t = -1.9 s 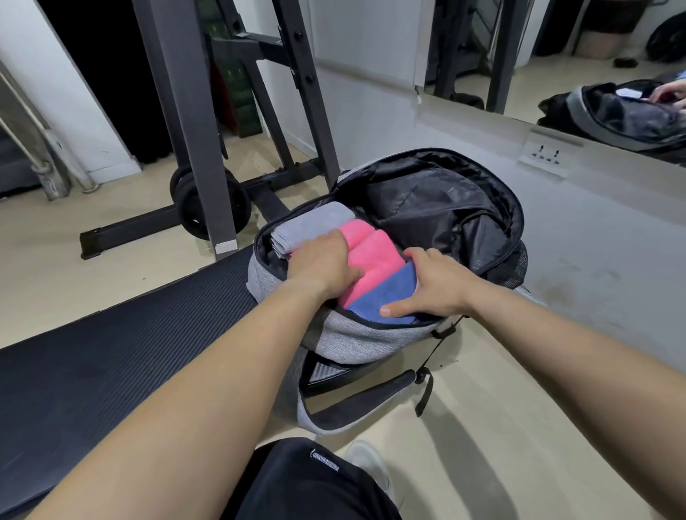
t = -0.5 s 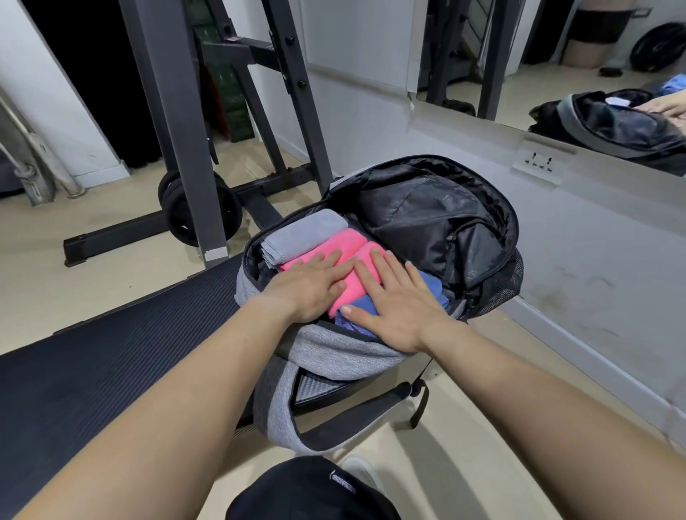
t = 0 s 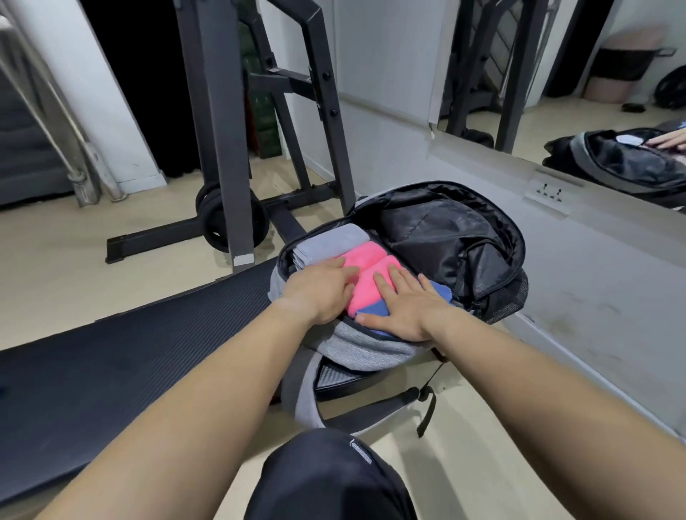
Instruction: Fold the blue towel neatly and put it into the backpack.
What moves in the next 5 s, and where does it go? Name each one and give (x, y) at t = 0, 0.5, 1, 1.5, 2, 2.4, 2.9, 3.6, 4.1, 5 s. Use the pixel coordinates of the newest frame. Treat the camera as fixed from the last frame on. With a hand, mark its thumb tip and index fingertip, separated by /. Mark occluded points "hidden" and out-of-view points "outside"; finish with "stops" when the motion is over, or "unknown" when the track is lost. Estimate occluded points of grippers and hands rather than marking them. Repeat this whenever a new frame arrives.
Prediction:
blue towel: hidden outside outside outside outside outside outside (26, 365) (88, 372) (46, 336)
left hand: (354, 281)/(358, 268) (213, 305)/(213, 277) outside outside outside outside outside outside outside outside
right hand: (357, 315)/(377, 271) (251, 289)/(273, 247) outside outside outside outside outside (63, 255)/(47, 255) (11, 288)/(9, 303) (63, 262)/(96, 265)

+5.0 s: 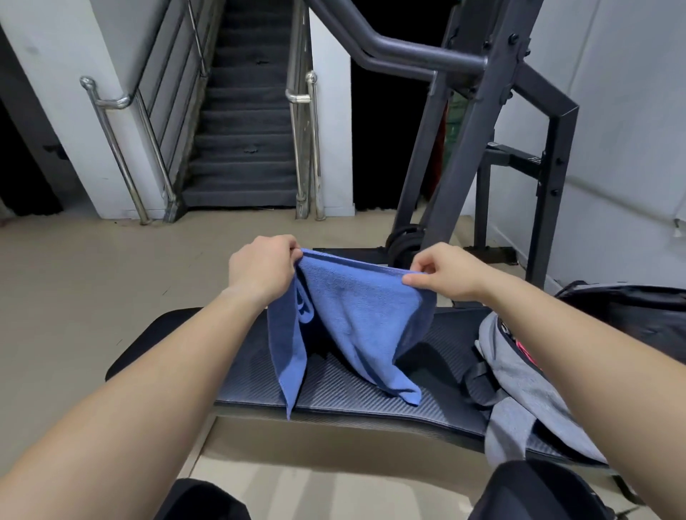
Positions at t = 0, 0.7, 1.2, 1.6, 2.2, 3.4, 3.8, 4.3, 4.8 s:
blue towel: (354, 316) (366, 344) (353, 360) (346, 356) (339, 349) (380, 340) (383, 341) (360, 288) (372, 328)
left hand: (293, 243)/(293, 251) (301, 286)/(295, 289) (333, 357)/(351, 351) (351, 366)/(347, 363) (356, 359)/(344, 373) (329, 384)/(317, 390) (305, 349)/(307, 348) (271, 239)/(276, 226) (259, 212)/(266, 213)
right hand: (403, 280)/(422, 288) (442, 321)/(459, 332) (371, 352)/(377, 360) (359, 366)/(357, 359) (356, 373)/(356, 360) (422, 231)/(414, 235) (464, 268)/(458, 273) (482, 225)/(473, 225) (500, 219)/(491, 223)

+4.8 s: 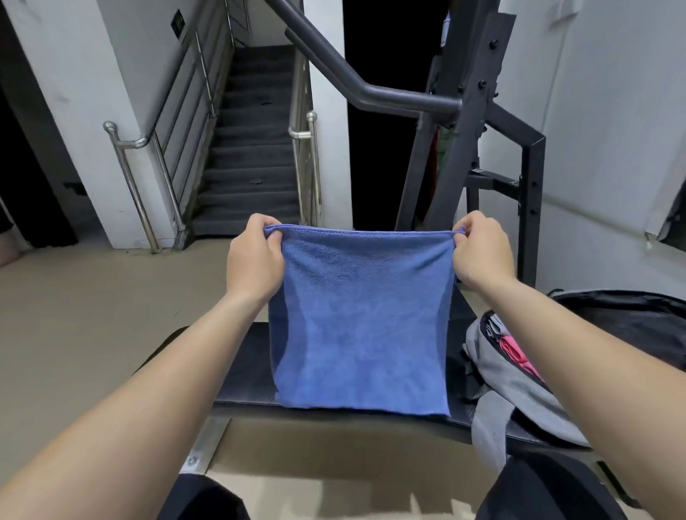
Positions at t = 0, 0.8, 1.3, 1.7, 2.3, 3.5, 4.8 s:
blue towel: (362, 319) (359, 349) (358, 349) (353, 344) (353, 348) (367, 348) (369, 348)
left hand: (270, 229)/(276, 230) (272, 253)/(274, 252) (301, 287)/(302, 290) (293, 313)/(294, 315) (290, 357)/(292, 356) (291, 370)/(296, 353) (291, 376)/(298, 375)
right hand: (465, 230)/(458, 234) (439, 249)/(434, 253) (413, 281)/(410, 284) (411, 302)/(409, 308) (411, 347)/(412, 334) (303, 373)/(309, 355) (312, 342)/(314, 348)

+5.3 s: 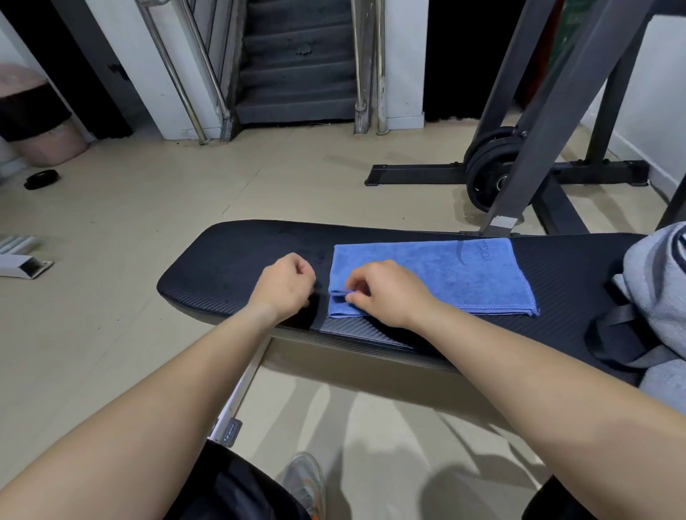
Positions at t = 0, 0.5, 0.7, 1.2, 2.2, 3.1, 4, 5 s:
blue towel: (437, 277) (450, 272) (410, 277) (387, 267) (455, 300) (426, 294) (435, 300) (438, 313)
left hand: (305, 271)/(312, 278) (341, 299)/(327, 297) (349, 273)/(332, 268) (336, 234)/(351, 211) (481, 264)/(494, 257) (408, 281)/(388, 252) (403, 263)/(389, 258) (386, 321)/(405, 316)
right hand: (348, 292)/(349, 292) (388, 269)/(379, 259) (412, 282)/(409, 253) (377, 302)/(385, 265) (515, 269)/(507, 249) (433, 300)/(452, 272) (462, 269)/(464, 265) (474, 322)/(484, 321)

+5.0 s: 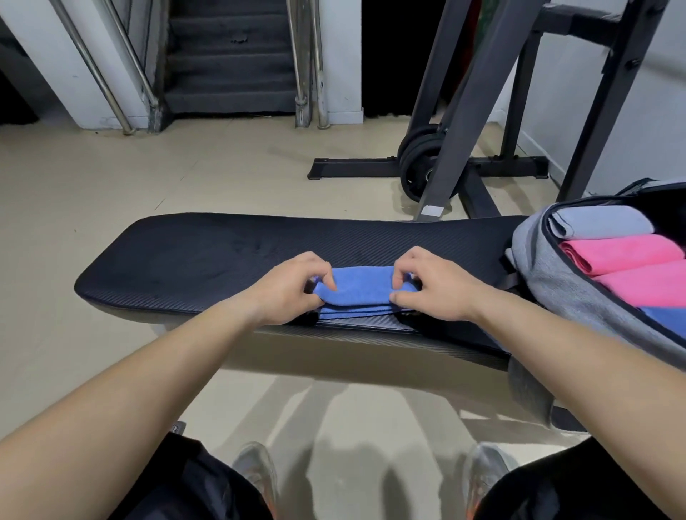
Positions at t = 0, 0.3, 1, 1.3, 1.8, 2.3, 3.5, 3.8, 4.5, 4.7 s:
blue towel: (362, 291) (358, 292) (362, 295) (359, 294) (361, 298) (512, 266) (635, 251) (598, 260) (605, 274) (598, 281)
gray and black backpack: (611, 284) (611, 284) (611, 284) (611, 284) (611, 284) (611, 284) outside outside outside outside
left hand: (317, 302)/(333, 295) (340, 286)/(330, 297) (346, 265)/(346, 258) (345, 265)/(346, 256) (360, 290)/(348, 276) (493, 271)/(478, 253) (557, 272)/(562, 274) (560, 266)/(565, 266) (571, 237)/(574, 241) (584, 267)/(563, 266)
right hand: (393, 296)/(401, 294) (361, 279)/(391, 287) (368, 269)/(367, 252) (369, 271)/(367, 256) (364, 291)/(374, 274) (517, 273)/(539, 247) (626, 234)/(640, 223) (589, 255)/(606, 244) (626, 249)/(614, 232) (603, 299)/(607, 264)

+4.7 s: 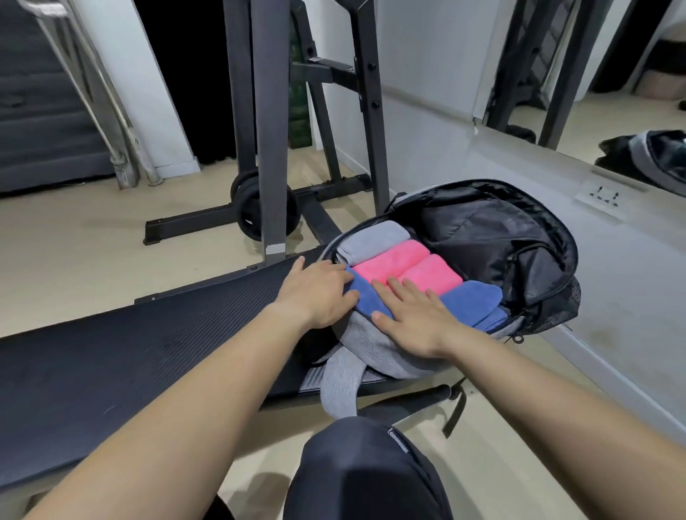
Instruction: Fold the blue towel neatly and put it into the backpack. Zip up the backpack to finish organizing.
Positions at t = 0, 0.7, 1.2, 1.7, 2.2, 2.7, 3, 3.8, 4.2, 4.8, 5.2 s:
blue towel: (367, 298) (372, 305) (371, 301) (386, 317) (386, 317) (386, 317) (386, 317) (386, 317) (386, 317) hidden hidden
gray and black backpack: (450, 277) (450, 277) (450, 277) (450, 277) (450, 277) (450, 277) (450, 277) (448, 290) (455, 273) (442, 281) (443, 286)
left hand: (354, 289)/(347, 290) (370, 298)/(353, 276) (371, 300)/(349, 267) (386, 329)/(357, 274) (379, 256)/(364, 240) (385, 278)/(368, 249) (400, 276)/(384, 245) (501, 182)/(479, 165) (473, 171)/(459, 181) (309, 276)/(318, 259) (417, 308)/(419, 287)
right hand: (373, 312)/(375, 279) (385, 310)/(392, 278) (375, 306)/(385, 249) (380, 308)/(383, 269) (387, 283)/(388, 254) (393, 289)/(391, 259) (404, 286)/(402, 258) (559, 238)/(562, 244) (547, 185)/(538, 192) (381, 324)/(372, 319) (492, 333)/(478, 322)

